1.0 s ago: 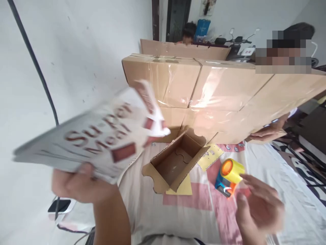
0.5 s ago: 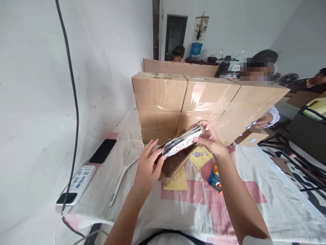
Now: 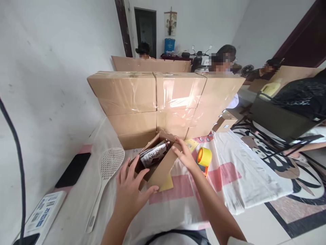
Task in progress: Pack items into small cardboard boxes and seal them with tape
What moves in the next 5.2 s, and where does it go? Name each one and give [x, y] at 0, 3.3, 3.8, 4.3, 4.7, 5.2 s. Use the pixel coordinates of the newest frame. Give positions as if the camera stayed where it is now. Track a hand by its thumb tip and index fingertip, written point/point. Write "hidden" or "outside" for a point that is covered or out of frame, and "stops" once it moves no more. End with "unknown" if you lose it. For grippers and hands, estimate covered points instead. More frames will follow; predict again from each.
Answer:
small cardboard box: [157, 163] hidden hidden [141, 169] stops
right hand: [172, 146]/[173, 136] [209, 141]/[207, 139] [208, 141]/[206, 138] [199, 140]/[197, 138] [200, 139]/[199, 139] [213, 137]/[211, 136]

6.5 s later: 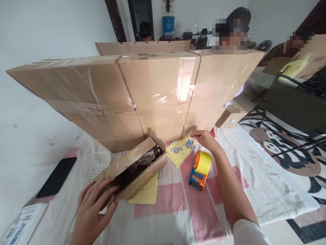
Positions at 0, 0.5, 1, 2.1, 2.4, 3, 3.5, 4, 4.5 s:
small cardboard box: [133, 171] [133, 168] [138, 168] [145, 164] [143, 164] [136, 167] [139, 169] [136, 171] [136, 172]
left hand: [115, 195]/[118, 189] [113, 190]/[84, 181] [102, 180]/[82, 171] [101, 176]/[97, 155] [111, 172]/[112, 158] [93, 174]/[87, 157] [99, 187]/[112, 179] [110, 190]/[102, 170] [100, 198]/[91, 179]
right hand: [196, 136]/[191, 138] [154, 169]/[155, 143] [156, 159]/[160, 137] [160, 167]/[164, 169] [158, 167]/[160, 167] [160, 165]/[168, 147] [163, 162]/[169, 146] [162, 168]/[154, 160] [157, 167]/[155, 155]

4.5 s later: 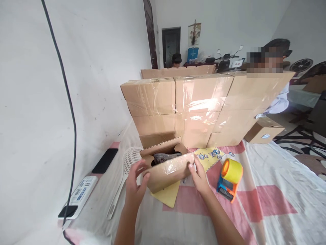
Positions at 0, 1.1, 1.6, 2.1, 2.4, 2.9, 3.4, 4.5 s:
small cardboard box: [167, 167] [163, 165] [162, 164] [159, 163] stops
tape dispenser with yellow roll: [230, 179] [228, 180] [223, 180] [220, 180] [218, 176] [215, 172] [210, 171] [210, 170]
left hand: [147, 174]/[142, 159] [159, 171]/[153, 156] unknown
right hand: [189, 163]/[186, 153] [234, 155]/[236, 159] [226, 157]/[230, 169] [220, 159]/[216, 166] [220, 158]/[215, 163] [213, 161]/[212, 162] [207, 163]/[209, 161] [209, 165]/[207, 164]

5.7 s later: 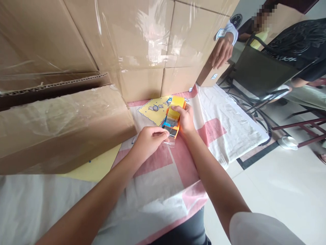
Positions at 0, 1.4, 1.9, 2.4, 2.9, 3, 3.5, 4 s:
tape dispenser with yellow roll: [174, 116] [174, 117] [173, 118] [177, 117] [175, 119] [176, 118] [182, 116] [182, 116]
strip of clear tape: [170, 140] [176, 145] [177, 148] [175, 146] [174, 147] [175, 147] [175, 139] [174, 142]
left hand: [170, 133]/[169, 139] [177, 140]/[176, 141] [175, 143]/[174, 146] [175, 142]/[174, 143] [174, 146]/[174, 151] [174, 145]/[173, 150] [173, 142]/[172, 146] [174, 141]/[172, 145]
right hand: [172, 103]/[172, 106] [174, 105]/[168, 107] [174, 105]/[167, 108] [178, 102]/[173, 104] [173, 106]/[172, 108] [174, 106]/[172, 108] [191, 95]/[181, 101] [202, 95]/[178, 108]

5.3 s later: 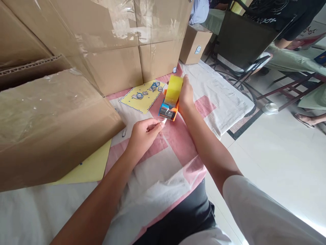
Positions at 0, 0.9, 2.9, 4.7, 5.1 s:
tape dispenser with yellow roll: [172, 98] [179, 97] [176, 91] stops
strip of clear tape: [164, 122] [155, 118] hidden [26, 114] [26, 114]
left hand: [163, 125]/[161, 133] [156, 117]/[156, 117] unknown
right hand: [186, 71]/[171, 81] [184, 73]/[187, 82] unknown

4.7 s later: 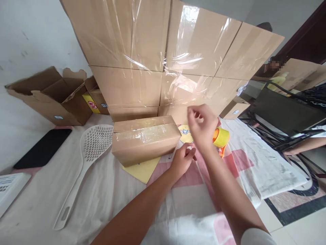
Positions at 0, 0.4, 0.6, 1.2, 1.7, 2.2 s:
yellow cartoon sticker sheet: [185, 133] [185, 133] [185, 132] [192, 130] stops
small blue cartoon sticker: hidden hidden hidden [187, 144] [184, 146] [190, 152]
right hand: [185, 115]/[180, 116] [188, 134]/[184, 134] [190, 136]/[187, 135] [192, 142]/[191, 142] [194, 140]/[194, 143] [178, 133]/[177, 134]

